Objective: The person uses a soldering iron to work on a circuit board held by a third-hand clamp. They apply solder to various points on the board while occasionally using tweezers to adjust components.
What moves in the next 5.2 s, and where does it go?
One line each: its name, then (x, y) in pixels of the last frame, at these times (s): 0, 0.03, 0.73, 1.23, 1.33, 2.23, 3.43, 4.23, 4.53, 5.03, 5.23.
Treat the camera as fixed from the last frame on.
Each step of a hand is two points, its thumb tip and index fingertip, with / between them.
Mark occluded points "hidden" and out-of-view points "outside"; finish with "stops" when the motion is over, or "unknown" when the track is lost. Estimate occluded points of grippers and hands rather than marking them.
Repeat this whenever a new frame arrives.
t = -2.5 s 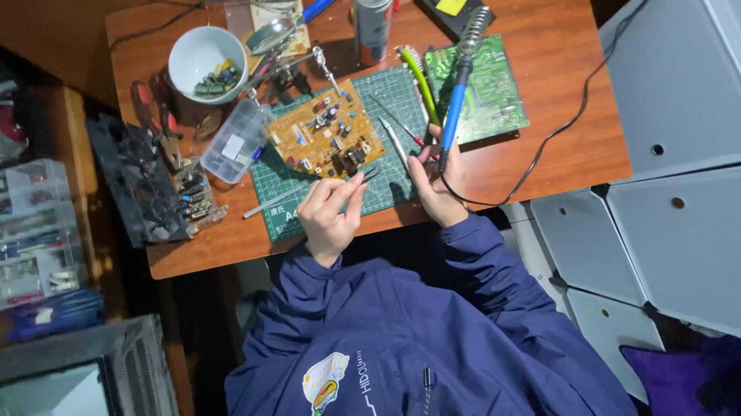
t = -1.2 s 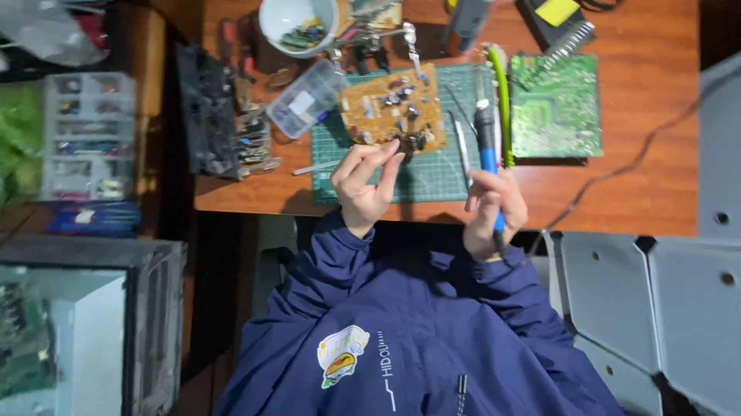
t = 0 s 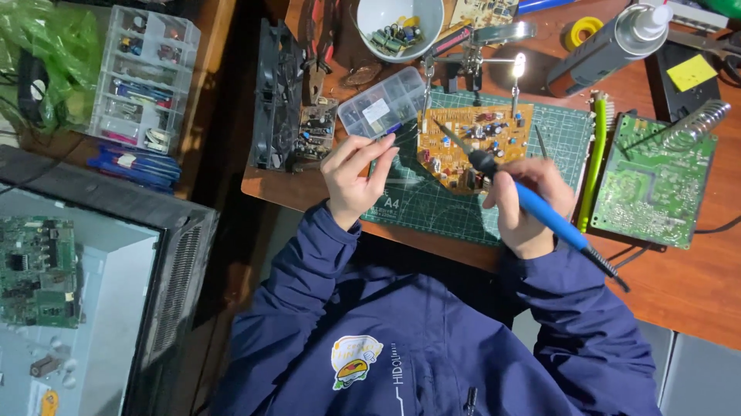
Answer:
blue soldering iron: (527, 199) (524, 200) (513, 205) (512, 207) (507, 208) (509, 198) (505, 203) (492, 208) stops
black tweezers: (370, 169) (371, 167) (371, 167) (374, 166) (374, 165) (375, 166) (373, 164) (389, 150) stops
right hand: (500, 169)/(496, 166) (503, 171)/(498, 169) (488, 176)/(479, 174) (492, 181)/(488, 178) (487, 179)/(485, 180) (483, 171)/(481, 170) (484, 177)/(488, 176) (467, 184)/(470, 181) stops

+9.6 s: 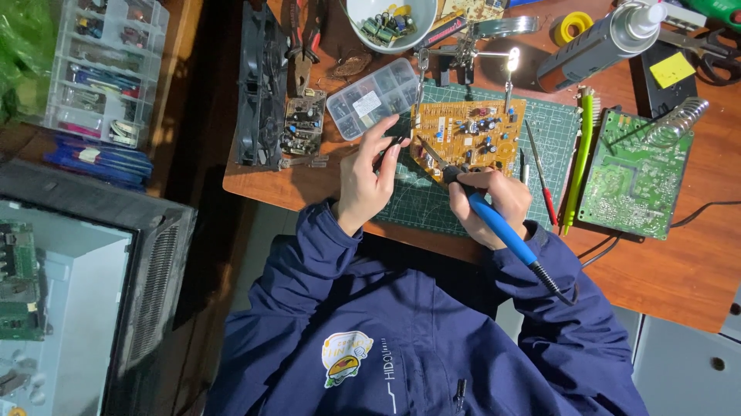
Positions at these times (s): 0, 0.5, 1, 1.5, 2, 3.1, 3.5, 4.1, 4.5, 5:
blue soldering iron: (480, 206) (488, 208) (490, 209) (494, 204) (496, 207) (495, 213) (503, 201) stops
left hand: (391, 148)/(395, 118) (390, 148)/(388, 115) (390, 149)/(386, 115) (387, 147)/(376, 112) (388, 148)/(384, 115) (387, 148)/(387, 118) (383, 143)/(391, 117) (381, 156)/(390, 159) (378, 161)/(382, 174) (369, 150)/(383, 143)
right hand: (455, 186)/(457, 179) (466, 185)/(465, 179) (465, 183)/(464, 178) (467, 175)/(468, 173) (469, 179)/(468, 177) (470, 189)/(471, 183) (481, 179)/(479, 174) (478, 177)/(479, 173) stops

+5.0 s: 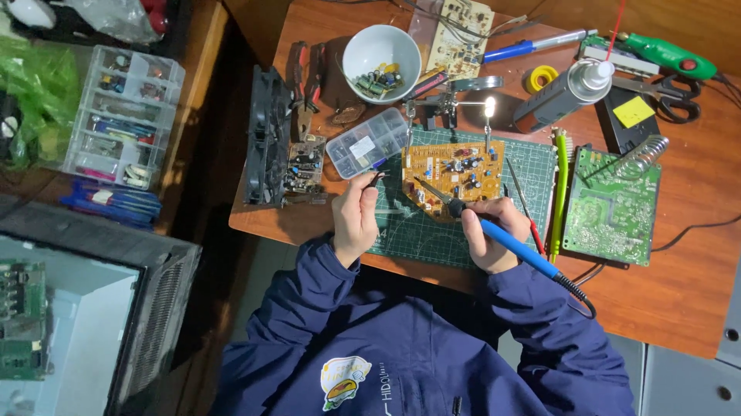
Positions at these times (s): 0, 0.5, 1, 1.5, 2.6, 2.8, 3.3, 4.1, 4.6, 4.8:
blue soldering iron: (492, 230) (491, 230) (492, 231) (493, 232) (494, 237) (493, 237) (494, 238) (496, 235) (507, 235) (512, 235)
black tweezers: (373, 181) (373, 182) (377, 182) (370, 197) (376, 200) (375, 200) (376, 199) (375, 196) (391, 199) (390, 196)
left hand: (364, 189)/(377, 182) (368, 189)/(378, 173) (378, 190)/(384, 176) (382, 189)/(384, 187) (394, 193)/(386, 196) (393, 192)/(385, 193) (392, 194)/(386, 192) (387, 189)/(387, 187) (410, 201)/(395, 179) (414, 207)/(394, 169)
right hand: (468, 207)/(469, 205) (466, 207)/(467, 205) (468, 207)/(469, 205) (468, 208)/(470, 205) (468, 211)/(468, 208) (468, 211)/(467, 209) (469, 211)/(468, 207) (474, 209)/(473, 207) (483, 209)/(484, 207) (488, 207)/(488, 206)

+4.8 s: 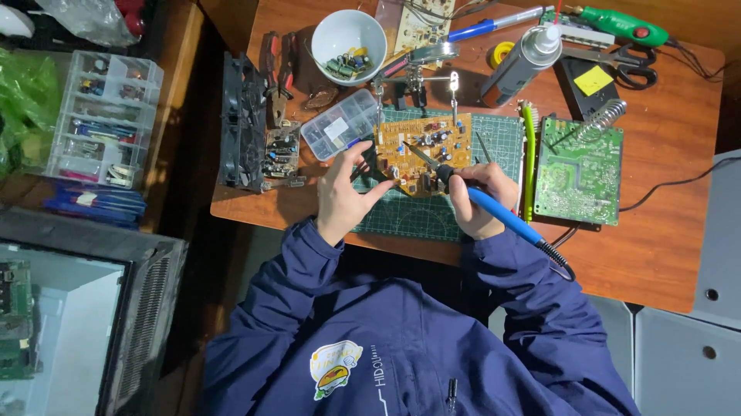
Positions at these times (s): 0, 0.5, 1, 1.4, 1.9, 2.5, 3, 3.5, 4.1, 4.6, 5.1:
black tweezers: (364, 170) (365, 171) (373, 175) (374, 171) (374, 172) (371, 165) (373, 161) (372, 160) (366, 154) (364, 159) (366, 164)
left hand: (388, 180)/(365, 142) (380, 178)/(373, 150) (388, 178)/(372, 179) (396, 174)/(370, 178) (399, 173)/(372, 178) (390, 166)/(374, 167) (389, 163)/(367, 174) (389, 164)/(370, 172) (391, 162)/(364, 169) (391, 174)/(363, 173) (392, 168)/(364, 174)

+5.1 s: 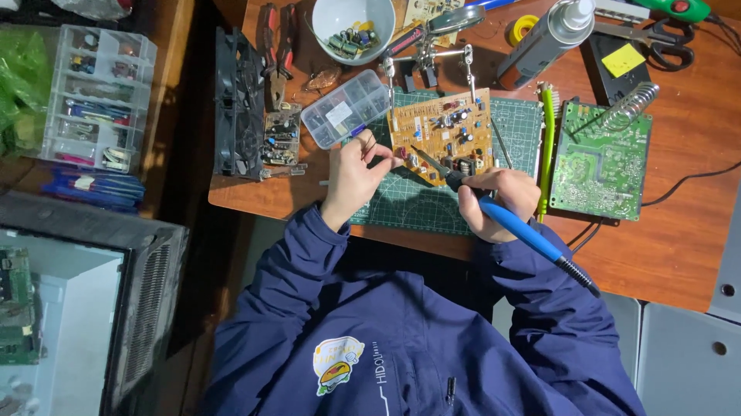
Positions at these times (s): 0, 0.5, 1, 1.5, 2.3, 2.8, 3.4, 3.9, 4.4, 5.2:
blue soldering iron: (493, 210) (530, 245) (520, 234) (519, 230) (516, 233) (517, 231) (514, 229) (515, 232) (514, 230) (493, 208)
black tweezers: (370, 154) (398, 190) (417, 191) (427, 203) (430, 205) (429, 204) (428, 201) (430, 203) (429, 202) (376, 165)
left hand: (398, 159)/(369, 165) (413, 198)/(396, 191) (417, 198)/(416, 189) (428, 207)/(429, 200) (421, 207)/(429, 205) (424, 207)/(426, 206) (420, 204)/(421, 206) (426, 207)/(429, 204) (424, 206)/(426, 205) (374, 166)/(379, 166)
right hand: (462, 181)/(462, 181) (498, 215)/(501, 210) (493, 209)/(492, 205) (489, 208)/(485, 204) (486, 209)/(483, 205) (487, 208)/(483, 203) (484, 207)/(480, 202) (485, 208)/(481, 203) (485, 209)/(480, 202) (468, 181)/(465, 176)

